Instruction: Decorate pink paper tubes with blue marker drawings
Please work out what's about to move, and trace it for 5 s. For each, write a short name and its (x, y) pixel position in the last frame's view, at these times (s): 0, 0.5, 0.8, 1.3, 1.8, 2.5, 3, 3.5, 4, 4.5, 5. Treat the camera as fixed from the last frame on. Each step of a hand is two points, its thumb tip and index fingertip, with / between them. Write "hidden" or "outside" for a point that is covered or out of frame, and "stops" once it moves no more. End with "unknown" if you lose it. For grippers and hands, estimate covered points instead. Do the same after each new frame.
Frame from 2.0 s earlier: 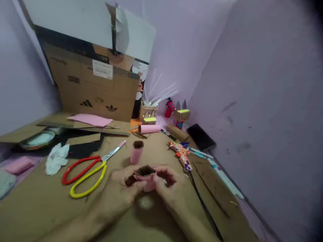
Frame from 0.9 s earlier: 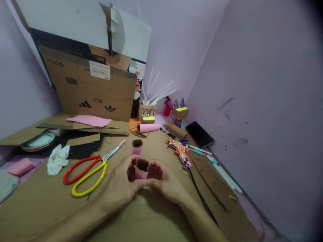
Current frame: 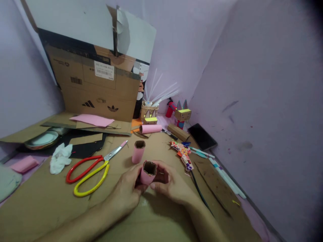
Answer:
pink paper-covered cardboard tube: (148, 173) (153, 171) (167, 159) (163, 159) (161, 155) (150, 166) (156, 161) (148, 169) (154, 169) (154, 173) (154, 175)
short pink paper tube: (138, 152) (138, 152) (138, 152) (137, 151) (129, 141) (115, 140) stops
left hand: (147, 183)/(154, 167) (141, 188)/(149, 164) (137, 169)/(136, 160) (141, 161)/(136, 143) (133, 143)/(128, 140) (149, 157)/(144, 149) (159, 167)/(158, 161) (157, 171)/(156, 166) (145, 176)/(159, 165) (148, 174)/(160, 171) (147, 174)/(160, 172)
right hand: (148, 189)/(145, 168) (146, 181)/(149, 167) (169, 160)/(163, 153) (156, 165)/(159, 152) (163, 155)/(156, 151) (152, 168)/(142, 155) (148, 171)/(151, 161) (151, 168)/(147, 160) (150, 176)/(150, 165) (153, 174)/(151, 166) (153, 174)/(151, 167)

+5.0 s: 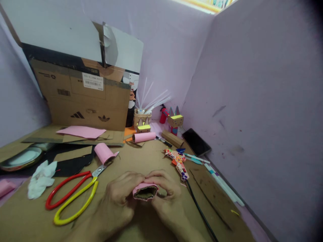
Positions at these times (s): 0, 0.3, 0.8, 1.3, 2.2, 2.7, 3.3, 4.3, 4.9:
pink paper-covered cardboard tube: (145, 192) (145, 186) (140, 182) (141, 187) (154, 175) (140, 181) (148, 194) (145, 190) (141, 180)
left hand: (138, 190)/(152, 187) (139, 191)/(152, 183) (153, 195)/(150, 176) (150, 200)/(154, 177) (142, 191)/(142, 168) (149, 187)/(148, 176) (153, 198)/(151, 202) (150, 190)/(148, 201) (147, 185)/(147, 188)
right hand: (144, 191)/(141, 184) (144, 192)/(142, 179) (138, 199)/(145, 174) (142, 191)/(137, 182) (149, 181)/(153, 178) (151, 177)/(149, 173) (146, 185)/(145, 184) (146, 181)/(146, 185) (140, 190)/(137, 185)

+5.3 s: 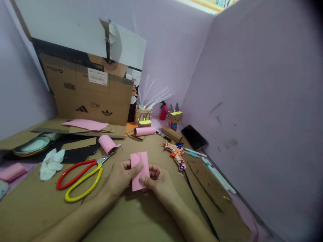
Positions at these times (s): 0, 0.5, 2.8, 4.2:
white and blue marker: (213, 171) (213, 171) (207, 160) (216, 158)
right hand: (136, 180)/(140, 171) (137, 175)/(143, 165) (209, 164)/(211, 160) (213, 150)/(210, 156)

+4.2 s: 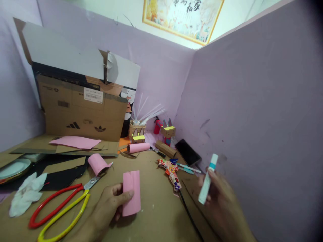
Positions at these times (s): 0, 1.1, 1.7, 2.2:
pink paper-covered cardboard tube: (131, 193) (136, 195) (136, 197) (135, 198)
white and blue marker: (208, 179) (153, 183) stops
white marker cap: (214, 159) (155, 165) stops
left hand: (135, 189)/(132, 198) (141, 194)/(142, 200) (143, 198)/(143, 200) (144, 200)/(143, 200)
right hand: (205, 170)/(203, 176) (135, 182)/(137, 181) (135, 183)/(137, 183) (135, 181)/(137, 185)

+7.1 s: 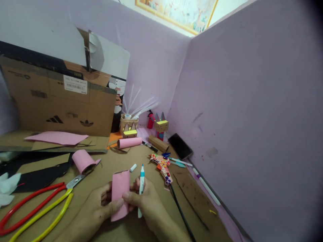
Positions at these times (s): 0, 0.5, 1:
white and blue marker: (141, 186) (149, 182) (152, 177)
right hand: (119, 196)/(135, 190) (147, 168)/(145, 178) (153, 169)/(152, 158)

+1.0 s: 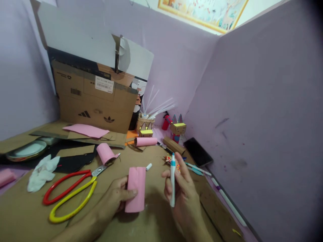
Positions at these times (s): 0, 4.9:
white and blue marker: (173, 179) (144, 199)
blue paper heart: (197, 171) (138, 188)
right hand: (174, 171)/(173, 159) (142, 204)/(141, 188)

